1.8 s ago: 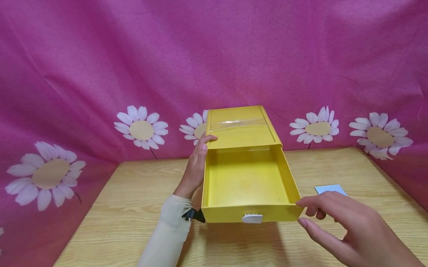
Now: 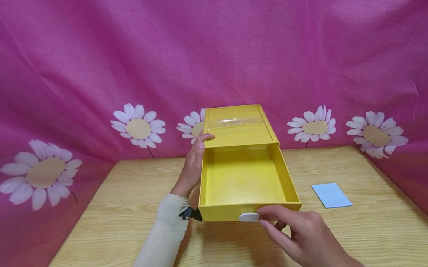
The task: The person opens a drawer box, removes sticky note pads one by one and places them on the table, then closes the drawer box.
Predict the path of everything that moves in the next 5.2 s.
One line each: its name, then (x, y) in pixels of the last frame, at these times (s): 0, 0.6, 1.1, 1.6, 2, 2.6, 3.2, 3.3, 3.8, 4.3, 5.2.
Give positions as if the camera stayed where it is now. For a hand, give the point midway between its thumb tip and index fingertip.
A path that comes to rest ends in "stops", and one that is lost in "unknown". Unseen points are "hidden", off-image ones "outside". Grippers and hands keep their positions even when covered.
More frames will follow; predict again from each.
yellow plastic drawer with white handle: (247, 188) (247, 188) (246, 188) (246, 187) (246, 187) (246, 186) (246, 183) (245, 182) (245, 179) (244, 175) (244, 169)
right hand: (259, 217) (260, 216) (259, 217) (258, 217) (258, 216) (256, 212) (256, 206) (257, 205) (256, 200) (254, 194) (252, 178)

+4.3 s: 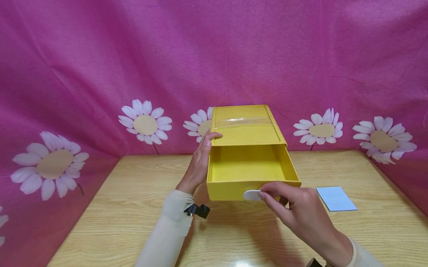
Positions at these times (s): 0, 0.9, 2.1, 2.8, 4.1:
yellow plastic drawer with white handle: (251, 175) (251, 168) (249, 161) (248, 157) (248, 155)
right hand: (262, 193) (259, 178) (256, 163) (255, 158) (255, 156)

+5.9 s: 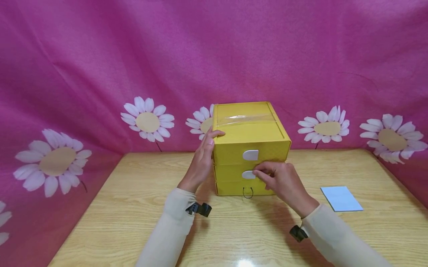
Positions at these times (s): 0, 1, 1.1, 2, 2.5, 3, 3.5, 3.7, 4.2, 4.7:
yellow plastic drawer with white handle: (248, 174) (249, 176) (249, 176) (249, 177) (250, 179) (250, 181) (251, 182) (251, 183) (251, 185) (251, 187)
right hand: (254, 172) (256, 175) (256, 175) (256, 177) (257, 181) (258, 186) (259, 190) (259, 191) (259, 195) (260, 199)

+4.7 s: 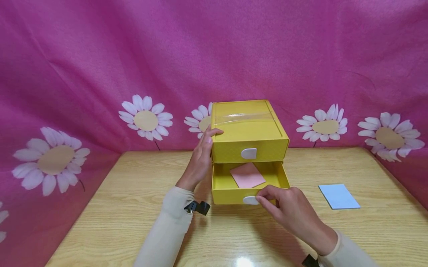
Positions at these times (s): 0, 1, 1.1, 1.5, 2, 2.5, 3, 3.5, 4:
yellow plastic drawer with white handle: (249, 185) (250, 189) (251, 189) (251, 190) (251, 193) (251, 196) (250, 198) stops
right hand: (258, 198) (260, 205) (260, 205) (261, 209) (261, 215) (261, 221) (259, 225) (260, 231) (261, 231)

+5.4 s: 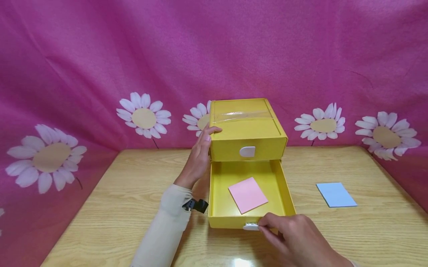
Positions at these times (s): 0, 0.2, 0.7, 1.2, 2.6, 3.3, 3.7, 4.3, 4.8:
right hand: (260, 226) (260, 226) (259, 225) (261, 222) (268, 208) (269, 206) (267, 201) (261, 197) (253, 200)

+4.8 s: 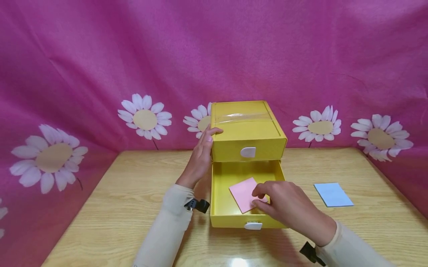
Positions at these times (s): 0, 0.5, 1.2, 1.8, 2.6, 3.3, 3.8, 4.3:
right hand: (254, 199) (250, 196) (247, 200) (245, 201) (246, 199) (249, 197) stops

